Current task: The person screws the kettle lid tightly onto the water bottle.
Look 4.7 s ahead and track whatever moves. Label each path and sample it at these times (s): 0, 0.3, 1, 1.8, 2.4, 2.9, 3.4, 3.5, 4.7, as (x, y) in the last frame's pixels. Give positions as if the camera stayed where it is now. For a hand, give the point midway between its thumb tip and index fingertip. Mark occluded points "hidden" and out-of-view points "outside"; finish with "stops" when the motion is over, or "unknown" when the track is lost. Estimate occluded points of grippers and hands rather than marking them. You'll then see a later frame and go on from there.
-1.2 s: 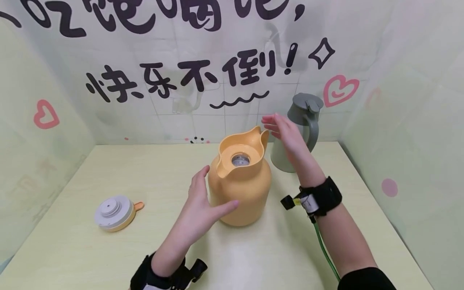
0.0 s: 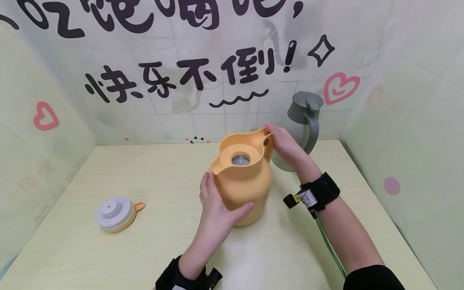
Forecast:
orange thermos jug: (241, 180) (242, 180) (242, 179) (245, 175) (250, 171) (252, 172) (253, 172) (252, 172) (250, 180)
left hand: (226, 186) (226, 181) (222, 174) (211, 161) (217, 156) (221, 152) (225, 160) (226, 160) (225, 165)
right hand: (256, 130) (263, 133) (277, 148) (274, 178) (273, 187) (261, 192) (262, 192) (262, 193) (259, 204)

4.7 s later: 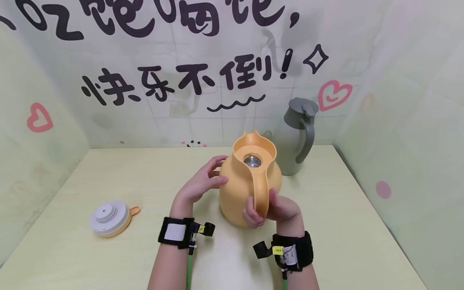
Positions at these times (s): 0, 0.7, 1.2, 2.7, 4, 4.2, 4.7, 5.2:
orange and white jug lid: (111, 219) (111, 219) (111, 219) (115, 219) (128, 201) (131, 195) (138, 176) (151, 155)
left hand: (224, 168) (217, 176) (216, 172) (119, 209) (131, 190) (131, 182) (135, 161) (146, 142)
right hand: (259, 205) (252, 220) (254, 215) (249, 214) (247, 212) stops

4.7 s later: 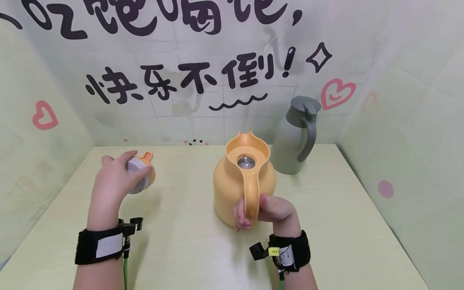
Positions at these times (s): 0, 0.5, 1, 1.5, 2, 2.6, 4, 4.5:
orange and white jug lid: (140, 174) (153, 153) (164, 135) (173, 122) (180, 115) (209, 115) (249, 141) (251, 144)
left hand: (137, 159) (148, 140) (159, 124) (166, 114) (169, 105) (194, 112) (232, 148) (235, 155)

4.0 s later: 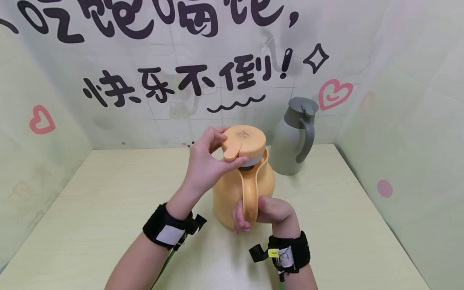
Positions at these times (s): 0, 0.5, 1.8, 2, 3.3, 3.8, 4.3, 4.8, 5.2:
left hand: (229, 151) (233, 157) (240, 157) (240, 154) (251, 143) (250, 149) (250, 151) (247, 153) (245, 154)

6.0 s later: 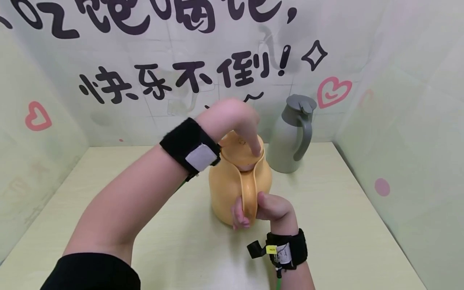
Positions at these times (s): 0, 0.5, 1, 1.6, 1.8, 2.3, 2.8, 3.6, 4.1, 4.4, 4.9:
left hand: (247, 143) (243, 147) (243, 148) (243, 152) (255, 147) (247, 147) (247, 149) (244, 152) (244, 152) (256, 138) (249, 144)

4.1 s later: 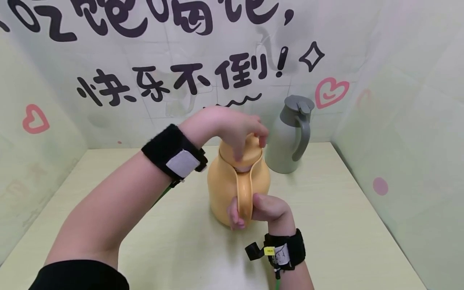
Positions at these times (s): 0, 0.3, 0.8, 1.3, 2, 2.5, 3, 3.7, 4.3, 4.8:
left hand: (242, 153) (254, 140) (247, 146) (247, 146) (242, 154) (240, 154) (258, 149) (240, 153) stops

